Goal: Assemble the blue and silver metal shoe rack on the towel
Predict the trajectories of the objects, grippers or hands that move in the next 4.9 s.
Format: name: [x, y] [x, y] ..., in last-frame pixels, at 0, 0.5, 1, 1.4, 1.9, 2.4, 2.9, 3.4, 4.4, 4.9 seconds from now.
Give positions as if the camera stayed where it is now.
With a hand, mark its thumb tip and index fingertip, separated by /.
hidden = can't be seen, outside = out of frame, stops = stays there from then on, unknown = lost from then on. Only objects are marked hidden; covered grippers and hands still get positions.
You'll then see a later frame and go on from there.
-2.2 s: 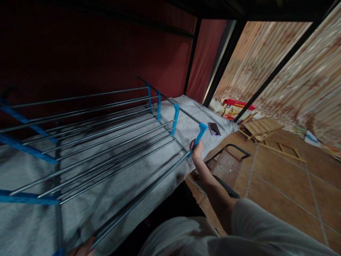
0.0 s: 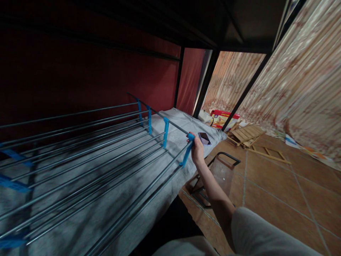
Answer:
blue and silver shoe rack: [107, 156] [104, 159] [101, 167] [84, 183] [80, 183] [76, 185] [77, 185] [79, 180] [111, 164] [108, 166]
silver metal rod: hidden hidden hidden [128, 197] [134, 191] [131, 195] stops
right hand: [196, 137]/[189, 133] [196, 138]/[189, 134] [189, 147]/[193, 136] [122, 211]/[98, 217] [125, 203]/[99, 214] [126, 203]/[94, 217] [126, 204]/[98, 215] [126, 204]/[101, 214] outside outside

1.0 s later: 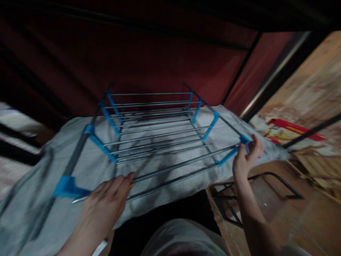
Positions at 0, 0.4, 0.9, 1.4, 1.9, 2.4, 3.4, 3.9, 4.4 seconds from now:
blue and silver shoe rack: [159, 135] [153, 140] [152, 139] [151, 139] [151, 139] [152, 137] [162, 136] stops
silver metal rod: [168, 183] [168, 183] [168, 183] [168, 183] [168, 183] [168, 183] [177, 181] stops
right hand: [238, 145]/[246, 136] [169, 171]/[156, 166] [171, 167]/[156, 164] [172, 167]/[155, 164] [172, 167]/[156, 165] [172, 168]/[157, 165] [149, 197]/[139, 198] [140, 201]/[134, 198] [142, 198]/[135, 195]

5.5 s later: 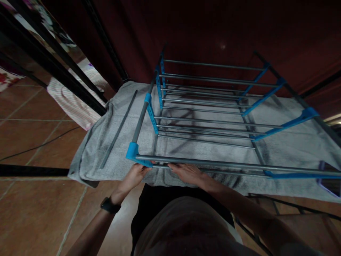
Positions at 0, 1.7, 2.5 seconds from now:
right hand: [173, 173]/[167, 167] [263, 173]/[261, 168] [215, 150]/[206, 147]

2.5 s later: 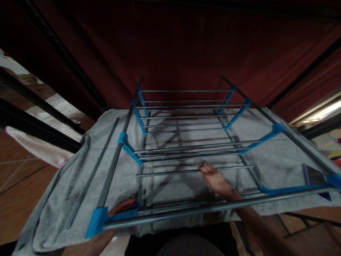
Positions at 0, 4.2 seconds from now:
blue and silver shoe rack: [192, 142] [203, 128]
silver metal rod: [194, 146] [191, 135]
left hand: [124, 208]/[132, 202] [190, 137]/[189, 133]
right hand: [207, 174]/[197, 172] [259, 185]/[248, 182]

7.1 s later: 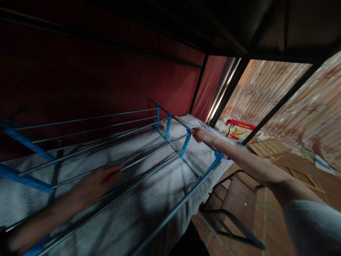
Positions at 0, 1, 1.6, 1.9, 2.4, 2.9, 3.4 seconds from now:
blue and silver shoe rack: [136, 158] [131, 172] [129, 172] [132, 171] [135, 169] stops
silver metal rod: [133, 163] [135, 161] [134, 160] [137, 160] stops
right hand: [187, 130]/[193, 134] [153, 154]/[150, 156] [154, 154]/[150, 155] [156, 154]/[150, 153] stops

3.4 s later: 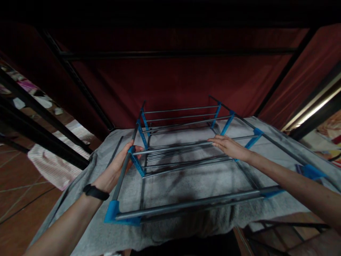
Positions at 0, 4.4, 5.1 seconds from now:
blue and silver shoe rack: [192, 151] [184, 157] [184, 157]
silver metal rod: [196, 144] [186, 158] [186, 158]
left hand: [136, 142]/[142, 150] [141, 141]/[140, 139] [148, 152]/[145, 151]
right hand: [213, 144]/[206, 142] [181, 143]/[181, 146] unknown

